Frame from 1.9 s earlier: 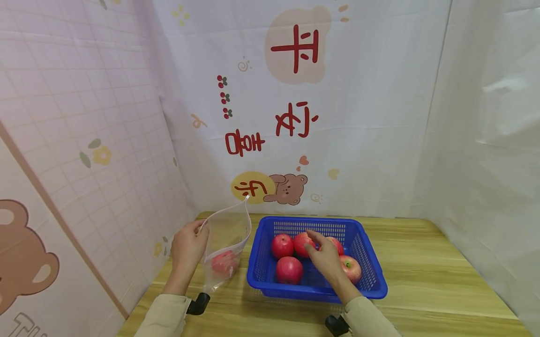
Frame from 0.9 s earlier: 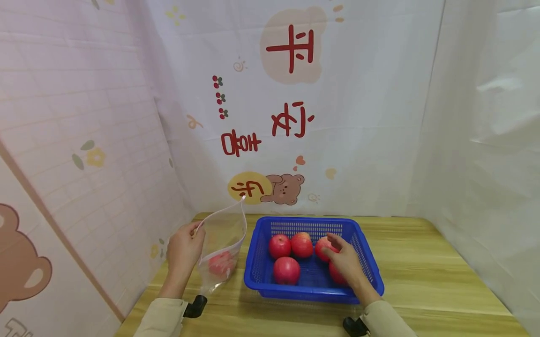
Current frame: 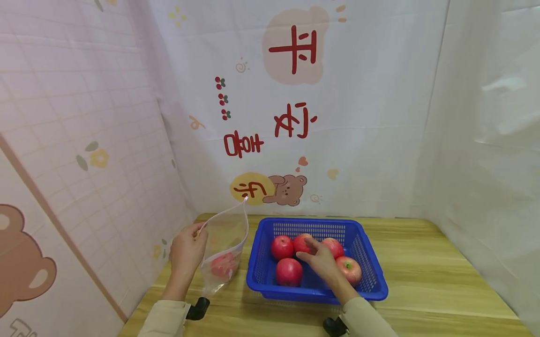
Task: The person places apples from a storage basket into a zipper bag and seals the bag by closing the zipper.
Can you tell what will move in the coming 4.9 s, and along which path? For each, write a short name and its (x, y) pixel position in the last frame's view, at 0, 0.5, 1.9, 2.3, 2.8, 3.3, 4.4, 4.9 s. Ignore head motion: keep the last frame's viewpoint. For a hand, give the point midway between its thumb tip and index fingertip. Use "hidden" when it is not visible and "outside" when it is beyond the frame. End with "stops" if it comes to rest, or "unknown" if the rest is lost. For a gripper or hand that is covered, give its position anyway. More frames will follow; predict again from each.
deep red apple: (289, 272) (289, 272) (289, 271) (289, 264) (289, 259) (288, 254) (284, 242) (280, 239)
right hand: (302, 248) (294, 256) (289, 267) (289, 261) (291, 254) (293, 249) (286, 237) (282, 234)

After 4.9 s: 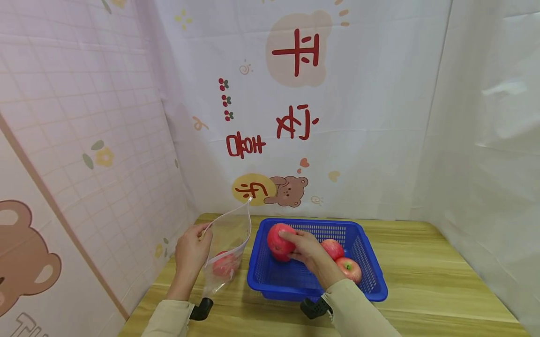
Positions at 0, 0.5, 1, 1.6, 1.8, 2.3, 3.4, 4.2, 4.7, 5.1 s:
clear plastic zipper bag: (228, 247) (228, 247) (229, 247) (235, 249) (237, 248) (241, 251) stops
deep red apple: (281, 239) (277, 233) (271, 226) (269, 220) (266, 220) (257, 225) (255, 243) (230, 274) (229, 274) (233, 278)
left hand: (209, 227) (209, 228) (212, 228) (223, 229) (227, 230) (232, 231) (230, 229) (224, 230) (223, 227) (224, 220)
right hand: (283, 234) (279, 227) (273, 221) (272, 214) (269, 213) (258, 218) (255, 238) (265, 229) (283, 228) (296, 230)

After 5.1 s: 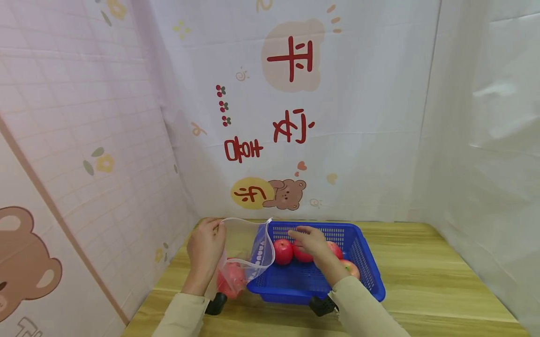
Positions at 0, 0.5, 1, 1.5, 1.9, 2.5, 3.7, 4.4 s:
clear plastic zipper bag: (241, 255) (238, 256) (234, 260) stops
left hand: (222, 223) (218, 226) (215, 233) (211, 241) (208, 248) (206, 253) stops
right hand: (293, 232) (310, 233) (325, 235) (336, 237) (343, 241) (344, 248) (332, 254) (333, 259)

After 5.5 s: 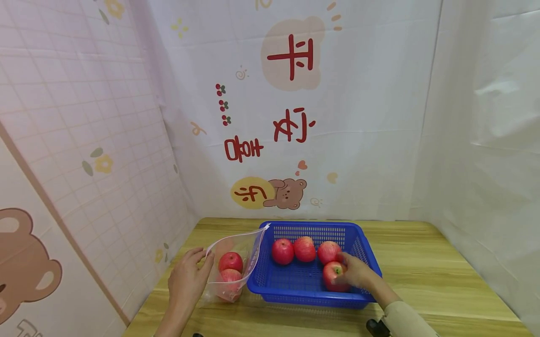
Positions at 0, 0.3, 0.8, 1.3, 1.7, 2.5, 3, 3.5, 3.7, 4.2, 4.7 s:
clear plastic zipper bag: (233, 263) (233, 263) (233, 263) (233, 263) (236, 261) (245, 258) stops
red-yellow apple with green stem: (337, 276) (335, 277) (332, 277) (330, 273) (329, 270) (323, 261) (321, 253) (315, 242) (313, 239) (302, 233) (289, 230)
left hand: (210, 254) (210, 254) (210, 253) (211, 252) (215, 250) (226, 239) stops
right hand: (336, 270) (335, 275) (333, 277) (331, 272) (330, 269) (323, 259) (322, 251) (316, 240) (314, 236) (304, 230) (290, 227)

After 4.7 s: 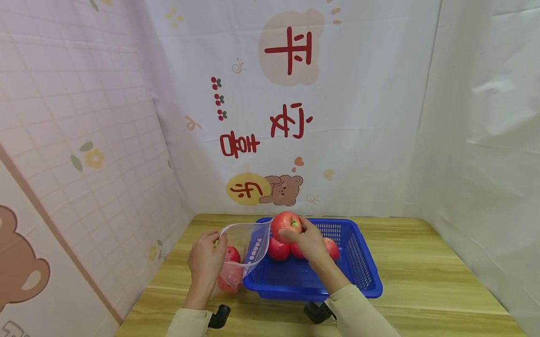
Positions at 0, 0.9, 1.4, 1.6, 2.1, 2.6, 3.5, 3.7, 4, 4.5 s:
clear plastic zipper bag: (241, 255) (241, 252) (239, 252) (239, 252) (238, 253) (236, 251) (234, 255) (233, 254) stops
red-yellow apple with green stem: (286, 227) (268, 228) (261, 230) (260, 230) (249, 240) (236, 241) (238, 247) stops
right hand: (287, 224) (271, 224) (264, 226) (263, 226) (258, 224) (263, 223) (291, 225) (296, 225) (303, 226) (316, 227)

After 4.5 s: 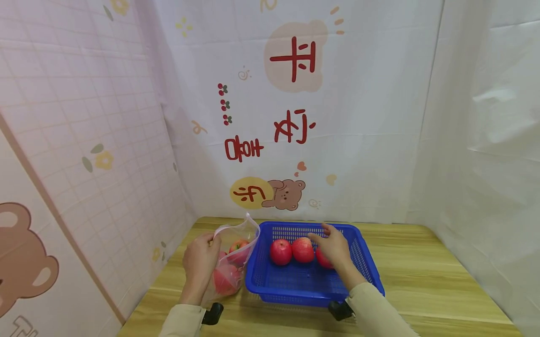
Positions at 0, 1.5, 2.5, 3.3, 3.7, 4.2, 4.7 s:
right hand: (318, 231) (343, 236) (349, 243) (336, 243) (332, 246) (331, 253) (329, 231)

